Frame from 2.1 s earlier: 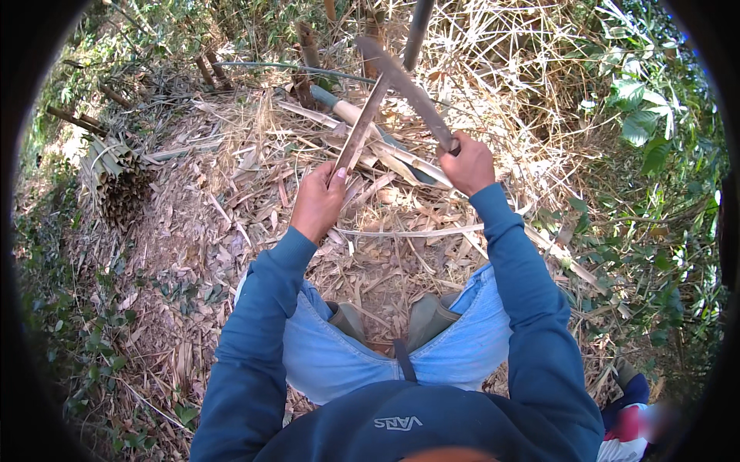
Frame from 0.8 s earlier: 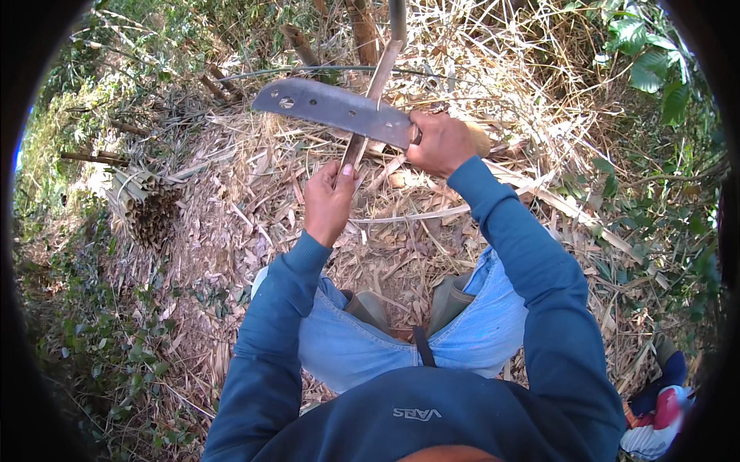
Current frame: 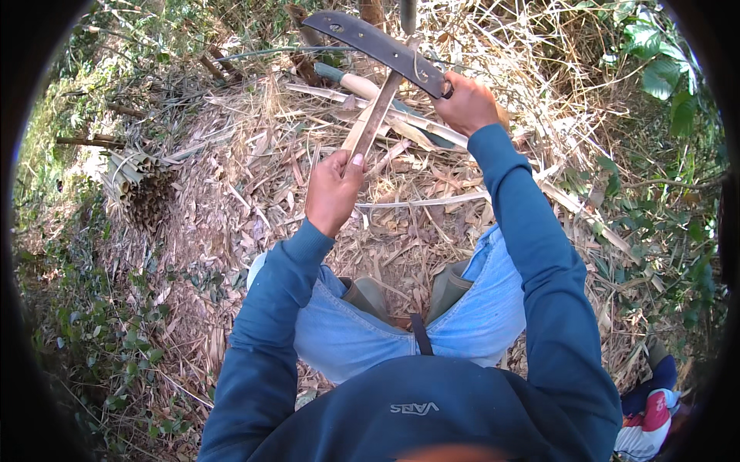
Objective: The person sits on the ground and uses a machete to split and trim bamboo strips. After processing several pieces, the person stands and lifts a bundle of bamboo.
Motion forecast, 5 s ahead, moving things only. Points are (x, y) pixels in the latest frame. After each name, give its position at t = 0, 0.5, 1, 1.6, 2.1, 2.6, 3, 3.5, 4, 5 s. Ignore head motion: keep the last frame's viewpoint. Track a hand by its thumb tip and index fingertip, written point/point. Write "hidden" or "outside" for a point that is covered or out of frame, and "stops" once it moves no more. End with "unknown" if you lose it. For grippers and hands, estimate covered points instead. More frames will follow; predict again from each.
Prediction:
machete with wooden handle: (399, 58) (361, 109) (369, 78) (351, 112) (370, 66) (342, 107) (364, 56) (439, 32) (350, 90) (341, 102)
narrow bamboo strip: (379, 110) (366, 92) (353, 97) (355, 83) (343, 92) (334, 74) (338, 90) (330, 83) (341, 92) (311, 130)
left hand: (358, 162)/(363, 174) (350, 149)/(357, 161) (338, 148)/(345, 162) (338, 143)/(344, 156) (326, 145)/(333, 159) (326, 128)/(335, 143) (325, 142)/(330, 156) (329, 141)/(336, 135) (335, 141)/(342, 129) (309, 148)/(311, 140)
right hand: (431, 92)/(441, 85) (407, 125)/(410, 116) (412, 107)/(414, 95) (403, 120)/(402, 107) (417, 90)/(420, 79) (393, 122)/(392, 109) (399, 100)/(407, 90) (437, 72)/(453, 77) (390, 115)/(394, 106) (376, 136)/(385, 125)

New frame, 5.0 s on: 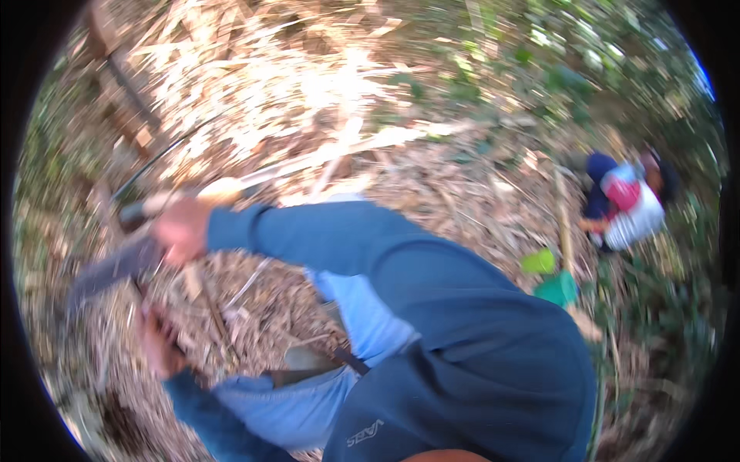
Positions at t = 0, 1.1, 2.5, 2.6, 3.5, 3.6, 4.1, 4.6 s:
machete with wooden handle: (133, 256) (157, 264) (147, 215) (150, 204) (152, 225) (152, 215) (132, 223) (131, 225)
narrow bamboo strip: (139, 291) (139, 236) (151, 250) (153, 250) (178, 275) (172, 272) (102, 270) (116, 297)
left hand: (149, 308)/(146, 298) (164, 286)/(168, 279) (174, 300)/(178, 288) (174, 302)/(180, 290) (175, 308)/(169, 295) (143, 314)/(134, 299) (151, 270)/(153, 260) (125, 300)/(130, 293)
right hand: (175, 259)/(175, 241) (189, 242)/(182, 234) (178, 208)/(179, 188) (180, 192)/(186, 177) (175, 230)/(182, 210) (174, 220)/(184, 202) (139, 253)/(157, 245) (154, 263)/(170, 256)

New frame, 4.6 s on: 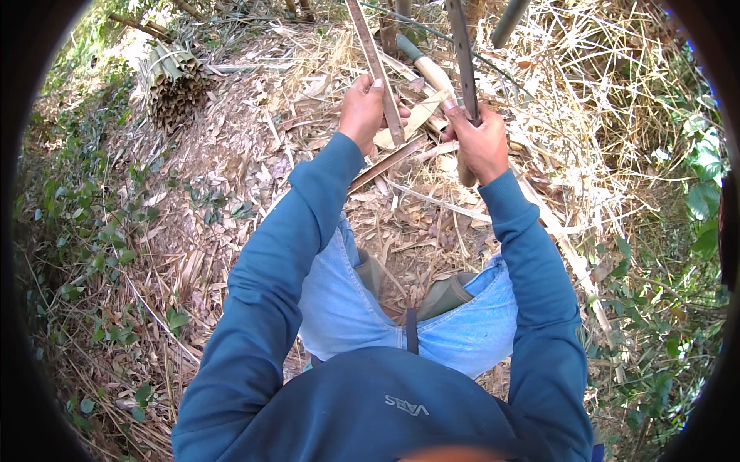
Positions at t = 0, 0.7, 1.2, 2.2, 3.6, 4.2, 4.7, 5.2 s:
machete with wooden handle: (466, 72) (417, 92) (463, 51) (421, 99) (482, 167) (464, 128) (490, 90) (489, 72)
narrow bamboo strip: (377, 69) (426, 53) (448, 65) (433, 51) hidden hidden hidden hidden
wide green and brown bamboo strip: (385, 165) (385, 165) (385, 165) (385, 165) (385, 165) (396, 169) (394, 59) (454, 71)
left hand: (380, 81)/(388, 84) (392, 103)/(399, 113) (399, 113)/(401, 131) (399, 107)/(402, 114) (388, 148)/(383, 137) (407, 148)/(405, 139) (263, 52)/(258, 53) (337, 83)/(338, 76)
right hand: (445, 108)/(450, 121) (457, 115)/(467, 109) (485, 105)/(492, 95) (462, 123)/(472, 117) (522, 79)/(519, 86) (579, 92)/(574, 94) (458, 95)/(454, 99) (452, 63)/(452, 74)

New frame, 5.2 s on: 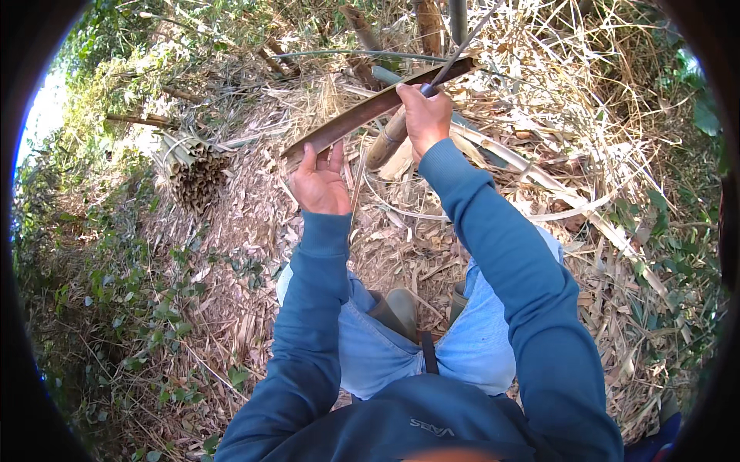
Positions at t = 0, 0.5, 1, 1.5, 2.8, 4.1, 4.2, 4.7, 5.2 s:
machete with wooden handle: (439, 79) (445, 43) (388, 69) (384, 71) (384, 67) (387, 61) (399, 52) (458, 53) (352, 133)
wide green and brown bamboo strip: (376, 106) (369, 109) (349, 152) (324, 106) (285, 138) (321, 137) (330, 131) (312, 133) (309, 129)
left hand: (305, 145)/(307, 137) (291, 136)/(322, 138) (359, 151)/(390, 167) (358, 140)/(357, 146) (312, 133)/(333, 135) (349, 170)/(354, 161) (355, 172)/(360, 162) (336, 156)/(348, 160) (329, 141)/(343, 146)
right hand: (400, 86)/(406, 96) (409, 61)/(416, 65) (371, 109)/(384, 108) (362, 118)/(369, 117) (420, 117)/(434, 104) (419, 103)/(428, 95) (424, 97)/(434, 90) (447, 79)/(456, 91) (400, 155)/(414, 148)

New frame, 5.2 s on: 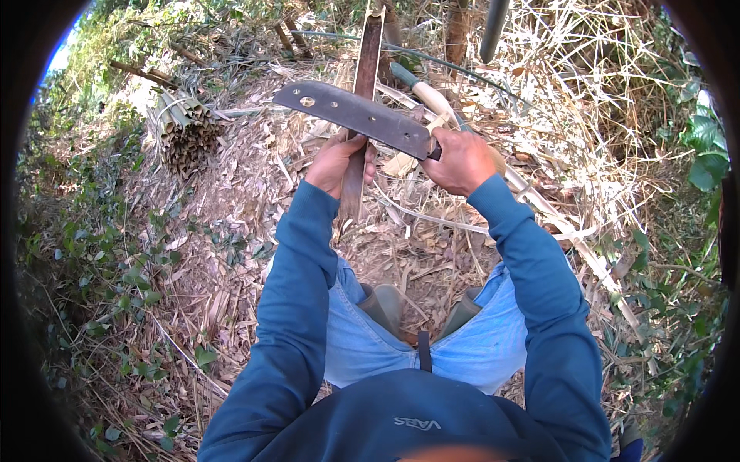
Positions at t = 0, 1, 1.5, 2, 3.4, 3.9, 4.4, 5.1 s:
machete with wooden handle: (384, 125) (483, 49) (400, 137) (451, 69) (438, 88) (456, 83) (453, 85) (488, 95)
wide green and brown bamboo strip: (361, 110) (401, 115) (379, 103) (396, 119) (397, 119) (374, 116) (394, 109) (390, 110)
left hand: (361, 128)/(373, 136) (381, 159)/(388, 175) (382, 142)/(365, 127) (391, 165)/(384, 151) (383, 165)/(378, 147) (364, 142)/(368, 133) (385, 120)/(392, 123) (388, 120)/(391, 118)
right hand: (427, 157)/(441, 152) (485, 90)/(491, 93) (444, 152)/(452, 144) (470, 116)/(480, 116) (458, 121)/(468, 121) (464, 124)/(470, 125) (455, 134)/(459, 143) (469, 141)/(473, 147)

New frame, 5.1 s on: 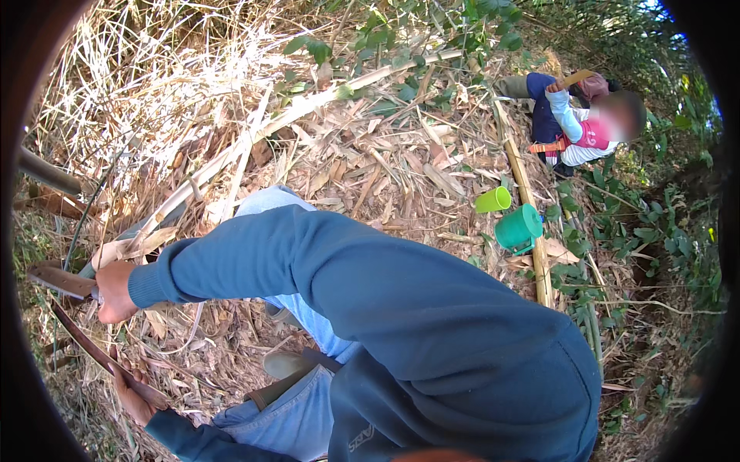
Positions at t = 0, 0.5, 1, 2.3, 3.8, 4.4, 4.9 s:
machete with wooden handle: (72, 284) (82, 337) (103, 364) (87, 310) (84, 333) (86, 327) (89, 335)
wide green and brown bamboo strip: (102, 356) (99, 358) (90, 350) (110, 362) (104, 376) (103, 372) (111, 342)
left hand: (109, 364)/(108, 351) (108, 366)/(106, 351) (112, 366)/(117, 361) (130, 372)/(134, 365) (122, 390)/(124, 379) (121, 385)/(128, 383) (122, 348)/(125, 342)
right hand: (109, 318)/(118, 302) (127, 334)/(127, 314) (137, 340)/(133, 326) (112, 293)/(112, 275) (117, 326)/(113, 311) (117, 310)/(112, 295) (118, 322)/(116, 304)

